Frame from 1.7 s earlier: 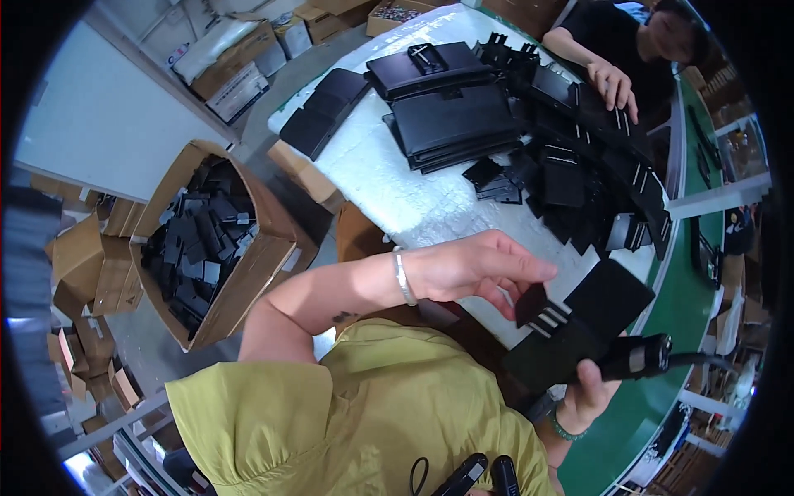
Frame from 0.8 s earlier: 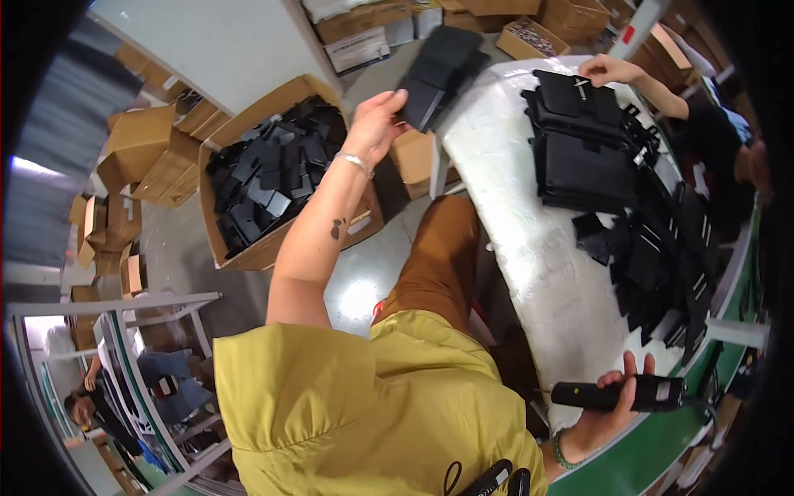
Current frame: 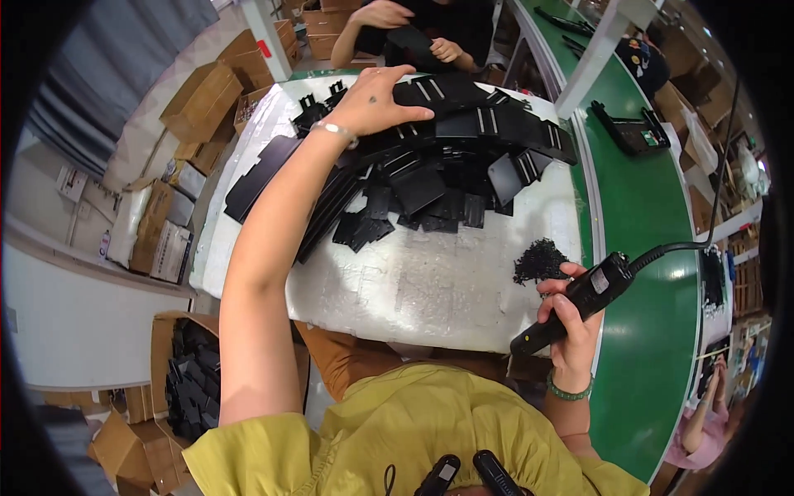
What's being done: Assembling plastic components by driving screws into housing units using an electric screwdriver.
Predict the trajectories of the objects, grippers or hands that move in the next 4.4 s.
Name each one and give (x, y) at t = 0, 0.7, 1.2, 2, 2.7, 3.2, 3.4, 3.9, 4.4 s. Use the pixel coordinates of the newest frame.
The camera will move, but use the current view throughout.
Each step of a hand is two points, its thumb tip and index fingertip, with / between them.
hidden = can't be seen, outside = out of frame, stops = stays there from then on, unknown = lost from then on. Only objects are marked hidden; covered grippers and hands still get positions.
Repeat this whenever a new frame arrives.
black electric screwdriver: (573, 305) (622, 280) (625, 279) (644, 288) (634, 299) (633, 303) (635, 303) (633, 307) (613, 307)
black plastic housing: (434, 92) (445, 298) (468, 292) (456, 295) (456, 295) (456, 295) (456, 295) (456, 295) (463, 290)
small black cover plate: hidden hidden hidden hidden (478, 214) (484, 239) (492, 242) (477, 217) (458, 291)
left hand: (425, 113)/(411, 71) (430, 317)/(459, 271) (488, 294)/(497, 265) (546, 269)/(546, 257) (479, 209)/(492, 195) (500, 232)/(489, 211) (504, 233)/(487, 216) (484, 226)/(477, 217) (459, 282)/(465, 267)
right hand: (558, 298)/(564, 265) (622, 263)/(631, 238) (627, 266)/(637, 240) (660, 284)/(679, 252) (648, 308)/(669, 267) (649, 303)/(671, 268) (651, 301)/(672, 265) (648, 305)/(671, 263) (645, 306)/(662, 259)

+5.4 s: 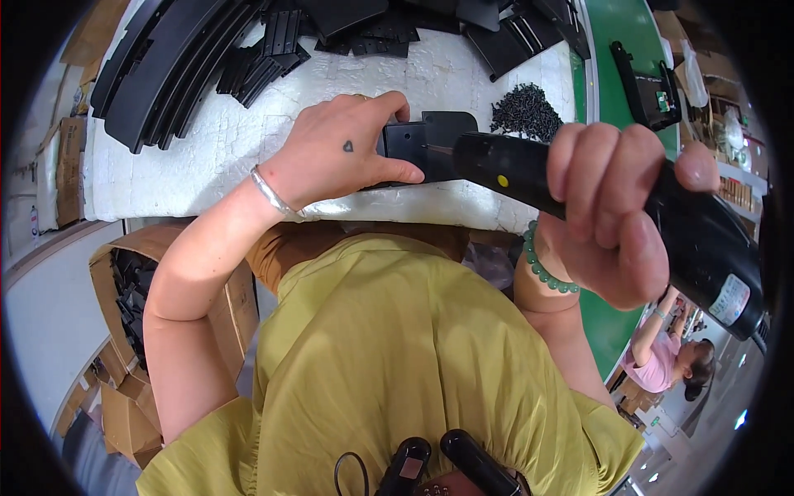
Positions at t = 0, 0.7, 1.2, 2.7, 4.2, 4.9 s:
black electric screwdriver: (614, 205) (559, 160) (612, 128) (629, 156) (616, 267) (522, 231)
black plastic housing: (409, 150) (429, 157) (425, 153) (395, 156) (395, 156) (407, 151)
left hand: (412, 176)/(395, 122) (421, 169)/(409, 125) (420, 172)/(411, 124) (476, 134)/(491, 119) (387, 93)/(370, 51) (411, 142)/(399, 113)
right hand: (635, 248)/(705, 170) (454, 139)/(529, 78) (614, 127)/(622, 52) (627, 139)/(647, 116) (650, 338)/(719, 285) (489, 254)/(544, 179)

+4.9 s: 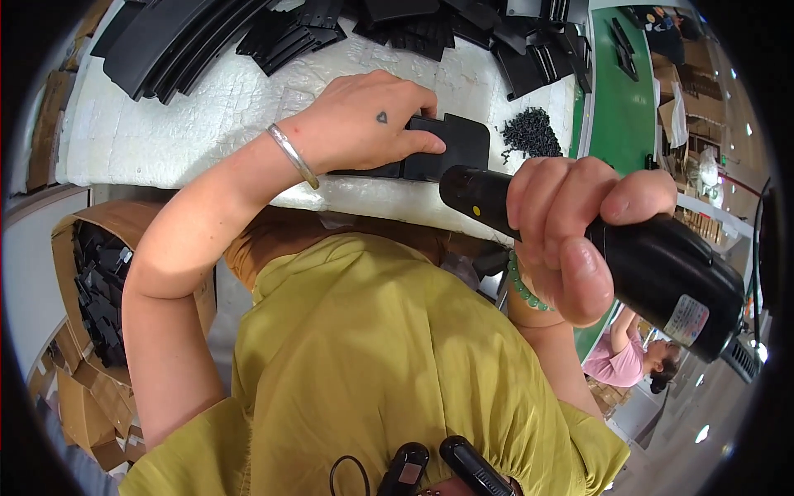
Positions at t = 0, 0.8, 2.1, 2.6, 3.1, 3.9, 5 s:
black electric screwdriver: (602, 242) (636, 253) (555, 170) (598, 232) (611, 223) (618, 234) (625, 219)
black plastic housing: (424, 149) (434, 110) (78, 135) (72, 123) stops
black plastic housing: hidden hidden hidden outside (423, 152) (387, 144) (408, 148)
small black cover plate: (424, 148) (425, 112) hidden hidden hidden hidden hidden
small black cover plate: hidden hidden hidden hidden hidden outside (418, 150)
left hand: (434, 141)/(422, 110) (440, 107)/(422, 71) (67, 163)/(70, 155) unknown
right hand: (568, 258)/(624, 205) (678, 281)/(697, 220) (548, 158)/(538, 105) (603, 221)/(607, 178) (623, 211)/(627, 173) (630, 225)/(636, 184) (649, 219)/(662, 174)

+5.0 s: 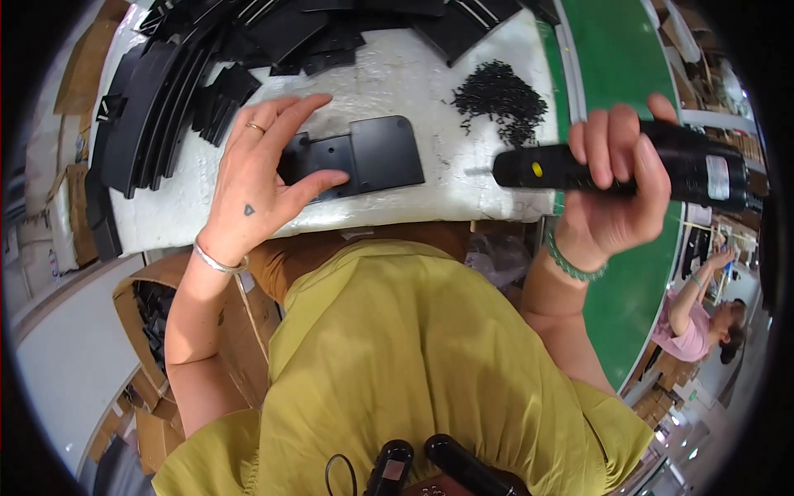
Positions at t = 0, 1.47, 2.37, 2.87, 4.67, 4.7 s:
black electric screwdriver: (620, 164) (613, 114) (656, 144) (659, 177) (400, 146) (399, 143)
black plastic housing: (345, 161) (375, 159) (375, 159) (375, 159) (349, 169) (349, 169)
small black cover plate: (331, 165) (370, 161) (370, 161) hidden (350, 162) (350, 162)
left hand: (337, 162)/(327, 104) (77, 95)/(75, 81) (491, 106)/(494, 91) (478, 121)/(480, 107) (381, 166)/(369, 133) (381, 167)/(369, 133)
right hand: (652, 153)/(652, 85) (600, 84)/(617, 62) (688, 139)/(704, 111) (678, 216)/(734, 166) (418, 157)/(392, 5) (416, 155)/(391, 4)

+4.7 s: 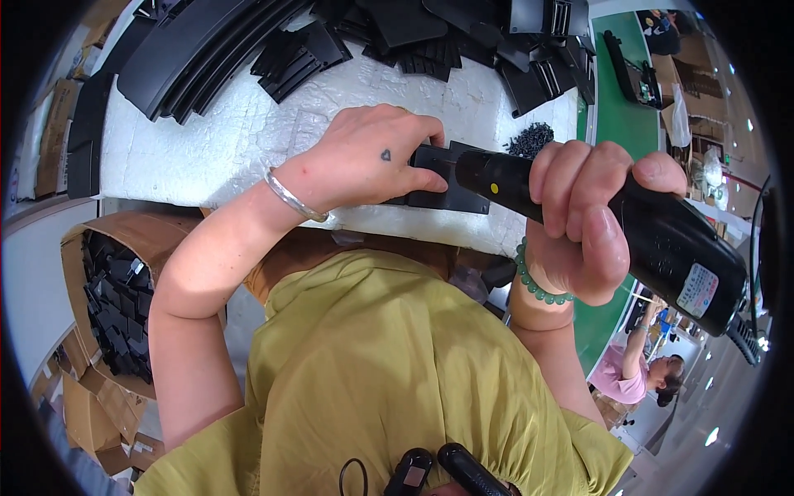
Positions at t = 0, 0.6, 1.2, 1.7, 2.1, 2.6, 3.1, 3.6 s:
black electric screwdriver: (602, 215) (600, 162) (650, 203) (624, 192) (656, 251) (646, 301) (604, 266) (582, 275)
black plastic housing: (422, 180) (427, 178) (432, 177) (435, 173) (442, 171) (442, 171) (442, 171) (429, 173)
right hand: (595, 221)/(655, 148) (584, 147)/(610, 89) (661, 193)/(688, 161) (616, 168)/(634, 153) (684, 263)/(713, 236) (641, 345)/(692, 327) (602, 271)/(649, 217) (537, 276)/(595, 236)

